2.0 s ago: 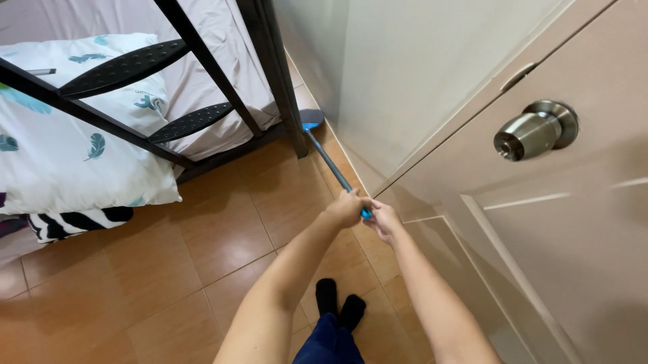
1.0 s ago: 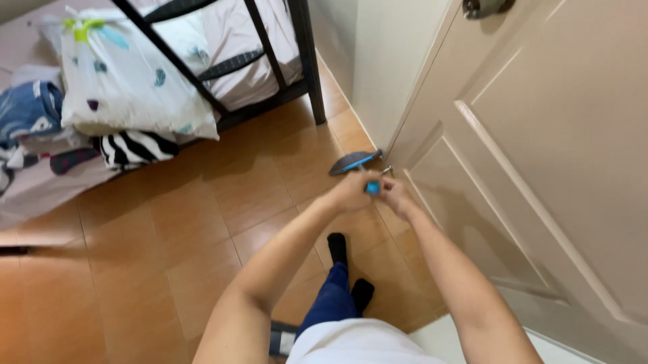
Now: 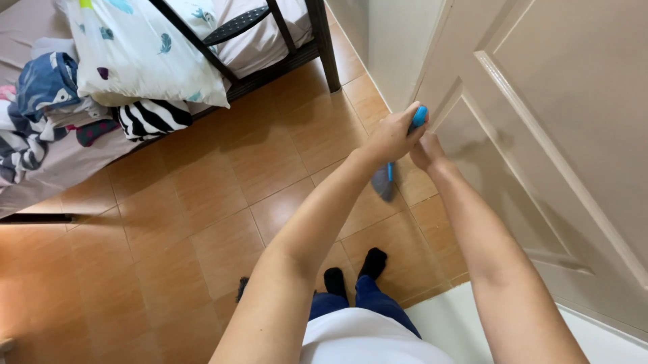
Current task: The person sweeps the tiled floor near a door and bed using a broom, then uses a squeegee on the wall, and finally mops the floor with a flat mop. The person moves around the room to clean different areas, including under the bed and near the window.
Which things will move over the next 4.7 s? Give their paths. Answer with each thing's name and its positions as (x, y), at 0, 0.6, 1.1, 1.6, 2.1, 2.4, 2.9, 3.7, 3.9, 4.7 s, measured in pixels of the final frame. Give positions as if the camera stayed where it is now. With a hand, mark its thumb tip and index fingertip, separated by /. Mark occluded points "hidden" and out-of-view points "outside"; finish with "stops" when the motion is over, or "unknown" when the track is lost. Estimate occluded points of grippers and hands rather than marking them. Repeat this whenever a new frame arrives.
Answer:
blue and grey broom: (391, 168) (357, 105) (401, 90) (371, 57) (384, 107) (384, 123) (444, 151) (447, 270) (503, 271) (485, 261)
left hand: (426, 125)/(422, 115) (437, 106)/(441, 87) (440, 49)/(444, 41) (431, 95)/(449, 81) (474, 77)/(465, 54) (462, 91)/(464, 65) (449, 170)/(456, 148) (497, 289)/(502, 273) (501, 296)/(516, 281) (561, 273)/(564, 251)
right hand: (400, 128)/(402, 120) (405, 99)/(405, 88) (433, 54)/(432, 40) (414, 81)/(429, 61) (416, 85)/(423, 85) (408, 107)/(410, 107) (460, 152)/(448, 135) (480, 256)/(482, 249) (486, 251)/(490, 250) (529, 247)/(532, 246)

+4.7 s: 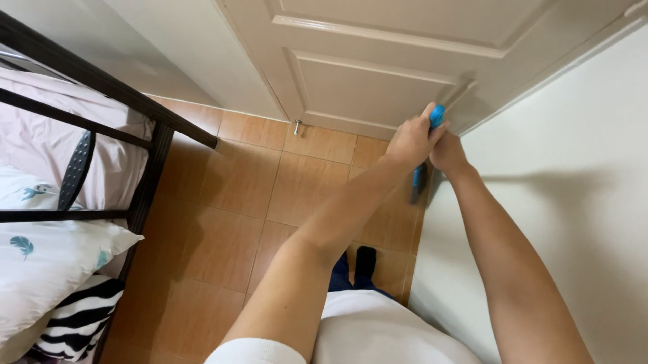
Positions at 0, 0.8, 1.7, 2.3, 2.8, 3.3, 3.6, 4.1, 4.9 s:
blue and grey broom: (420, 170) (359, 111) (350, 99) (343, 137) (351, 116) (338, 104) (352, 115) (335, 106) (345, 139)
left hand: (447, 124)/(434, 113) (396, 68)/(393, 41) (365, 95)/(359, 83) (352, 88)/(342, 71) (362, 106)/(355, 100) (347, 97)/(335, 84) (361, 107)/(350, 101) (341, 106)/(331, 91) (342, 90)/(330, 81)
right hand: (428, 136)/(429, 134) (369, 96)/(370, 92) (347, 114)/(346, 109) (343, 122)/(343, 119) (352, 126)/(350, 123) (345, 126)/(342, 122) (351, 126)/(351, 124) (335, 131)/(336, 127) (330, 117)/(330, 111)

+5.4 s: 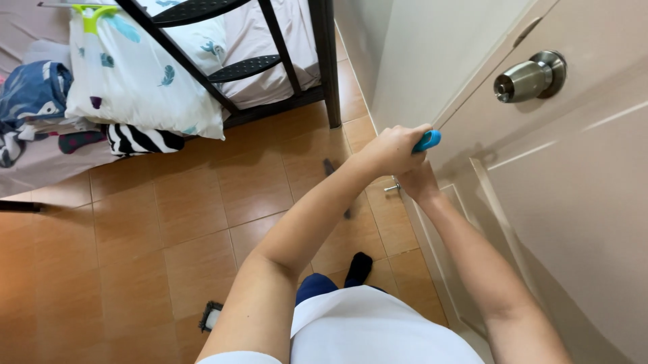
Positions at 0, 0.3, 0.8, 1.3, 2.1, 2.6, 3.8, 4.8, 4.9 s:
blue and grey broom: (423, 144) (389, 183) (355, 200) (363, 211) (368, 239) (341, 199) (458, 48) (387, 68) (387, 68)
left hand: (421, 154)/(432, 131) (425, 157)/(424, 142) (412, 150)/(404, 141) (390, 182)/(383, 170) (397, 208)/(390, 196) (372, 160)/(365, 142) (476, 35)/(464, 27) (427, 67)/(426, 66) (404, 78)/(404, 77)
right hand: (394, 161)/(398, 155) (404, 162)/(410, 155) (388, 160)/(393, 152) (376, 185)/(383, 179) (389, 204)/(392, 200) (356, 171)/(361, 161) (441, 59)/(442, 56) (439, 77)/(440, 72) (422, 80)/(422, 77)

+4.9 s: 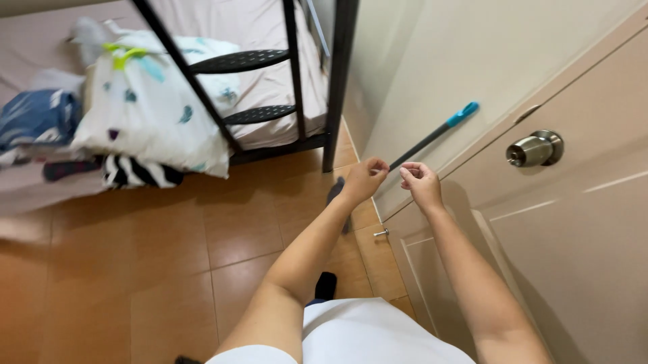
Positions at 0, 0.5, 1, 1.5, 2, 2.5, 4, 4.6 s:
left hand: (385, 170)/(385, 168) (259, 222)/(258, 219) (141, 330)/(144, 325) outside outside outside (45, 277)/(47, 272) (45, 222)/(46, 219)
right hand: (402, 169)/(403, 166) (275, 207)/(272, 196) (170, 305)/(167, 299) outside outside outside (93, 252)/(98, 254) (92, 199)/(95, 194)

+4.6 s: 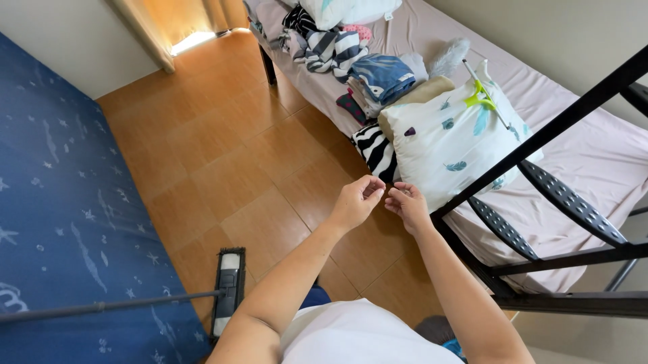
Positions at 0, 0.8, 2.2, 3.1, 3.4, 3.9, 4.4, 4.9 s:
green and white squeegee: (474, 100) (474, 100) (274, 110) outside outside outside hidden outside
left hand: (381, 191)/(381, 187) (382, 93)/(383, 93) (300, 155)/(284, 146) outside outside outside outside outside
right hand: (393, 189)/(395, 185) (404, 114)/(409, 124) (300, 195)/(296, 170) outside outside outside outside outside

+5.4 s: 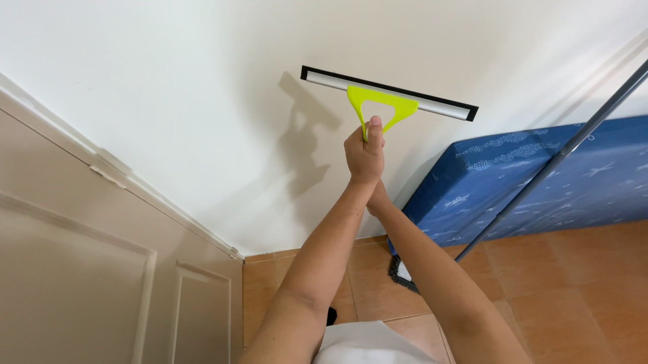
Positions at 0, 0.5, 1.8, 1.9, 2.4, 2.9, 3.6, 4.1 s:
green and white squeegee: (374, 123) (384, 128) outside outside outside outside outside hidden
left hand: (376, 119)/(379, 145) (391, 125)/(390, 150) outside outside outside outside outside outside
right hand: (348, 181)/(351, 176) (353, 190)/(357, 186) (490, 357)/(500, 354) outside outside outside outside outside

